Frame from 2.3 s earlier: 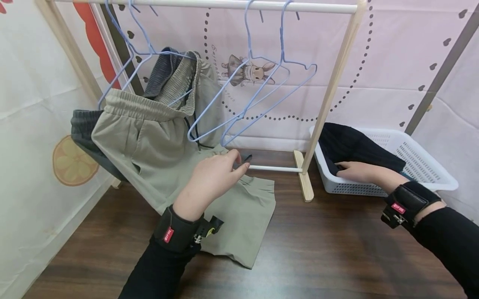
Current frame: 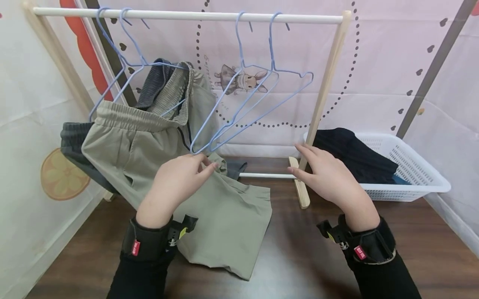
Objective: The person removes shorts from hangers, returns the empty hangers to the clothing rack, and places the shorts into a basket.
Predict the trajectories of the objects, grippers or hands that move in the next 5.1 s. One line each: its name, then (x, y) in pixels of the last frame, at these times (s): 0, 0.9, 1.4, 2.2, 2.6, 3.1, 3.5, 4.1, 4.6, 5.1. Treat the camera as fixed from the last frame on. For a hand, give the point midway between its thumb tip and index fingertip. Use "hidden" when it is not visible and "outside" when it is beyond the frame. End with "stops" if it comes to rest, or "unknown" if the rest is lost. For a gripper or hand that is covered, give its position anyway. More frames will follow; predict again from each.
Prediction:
khaki green shorts: (178, 173) (178, 173) (178, 173) (178, 173) (178, 173) (186, 173) (185, 174) (190, 171) (191, 167) (195, 172)
blue wire hanger: (144, 88) (144, 88) (144, 88) (144, 88) (144, 88) (149, 88) (150, 88) (160, 85) (162, 79) (178, 92)
left hand: (203, 167) (171, 151) (157, 139) (132, 125) (106, 120) (103, 128) (108, 132) (114, 124) (110, 121) (112, 124)

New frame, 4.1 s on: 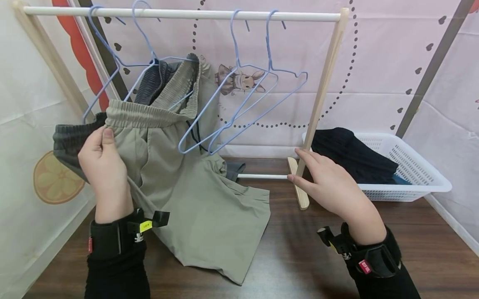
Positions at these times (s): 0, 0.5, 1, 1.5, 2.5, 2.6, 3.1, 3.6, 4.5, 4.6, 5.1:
khaki green shorts: (186, 173) (187, 168) (192, 173) (196, 179) (209, 195) (210, 195) (215, 200) (219, 203) (224, 211) stops
blue wire hanger: (155, 85) (157, 79) (174, 92) (188, 106) (218, 135) (220, 136) (230, 147) (239, 154) (248, 169) (249, 169) (253, 171)
left hand: (107, 125) (103, 122) (105, 125) (120, 128) (149, 136) (151, 137) (161, 144) (169, 151) (181, 154) (181, 155) (179, 158)

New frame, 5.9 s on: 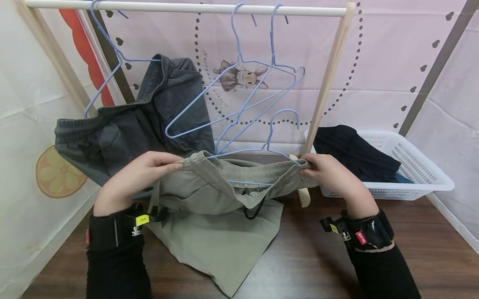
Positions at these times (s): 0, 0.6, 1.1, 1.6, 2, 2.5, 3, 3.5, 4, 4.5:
khaki green shorts: (226, 212) (228, 213) (235, 215) (240, 218) (241, 220) (242, 221) (248, 223) (252, 218) (256, 213) (261, 220)
blue wire hanger: (259, 167) (261, 165) (272, 163) (282, 163) (286, 165) (286, 161) (281, 162) (291, 155) (307, 145) (311, 144)
left hand: (177, 164) (176, 169) (188, 167) (199, 167) (205, 169) (210, 162) (217, 170) (213, 159) (206, 160) (217, 173)
right hand: (290, 171) (289, 164) (282, 157) (281, 153) (285, 159) (283, 150) (275, 149) (284, 141) (305, 131) (309, 131)

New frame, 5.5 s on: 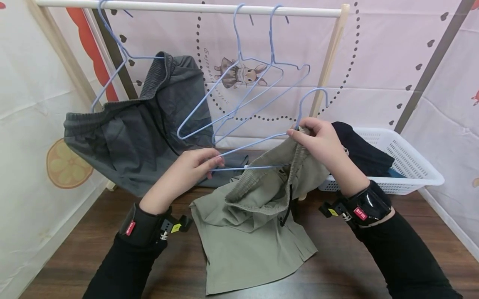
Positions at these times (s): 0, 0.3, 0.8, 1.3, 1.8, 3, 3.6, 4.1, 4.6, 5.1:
blue wire hanger: (292, 150) (286, 148) (273, 149) (259, 146) (249, 143) (227, 127) (216, 105) (185, 87) (152, 78) (138, 79)
left hand: (213, 161) (203, 155) (189, 147) (172, 140) (162, 137) (137, 132) (124, 126) (106, 124) (80, 126) (65, 129)
right hand: (280, 133) (277, 132) (276, 136) (278, 144) (281, 151) (286, 170) (291, 178) (293, 176) (294, 180) (297, 178)

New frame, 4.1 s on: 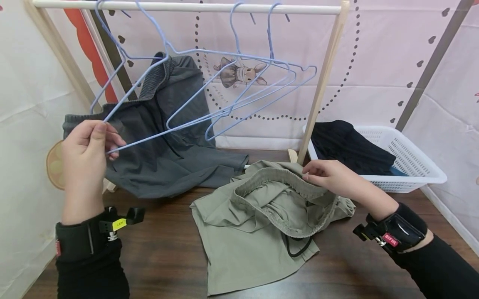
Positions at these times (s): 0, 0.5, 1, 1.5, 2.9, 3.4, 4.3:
blue wire hanger: (183, 87) (150, 79) (136, 80) (154, 78) (206, 76) (215, 83) (211, 84)
left hand: (105, 125) (79, 128) (64, 131) (87, 120) (140, 103) (149, 104) (145, 109)
right hand: (294, 175) (295, 179) (297, 178) (291, 181) (289, 182) stops

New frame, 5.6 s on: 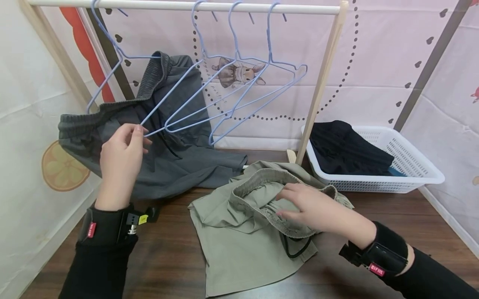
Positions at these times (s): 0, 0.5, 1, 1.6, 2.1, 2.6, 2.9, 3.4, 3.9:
khaki green shorts: (262, 221) (262, 220) (263, 219) (266, 212) (270, 206) (269, 202) (272, 194) (275, 183) (278, 174)
left hand: (134, 127) (139, 138) (157, 152) (180, 161) (189, 162) (195, 161) (198, 162) (205, 159) (213, 157)
right hand: (265, 207) (253, 236) (259, 225) (264, 208) (272, 189) (276, 182) (279, 173) (284, 163) (292, 154)

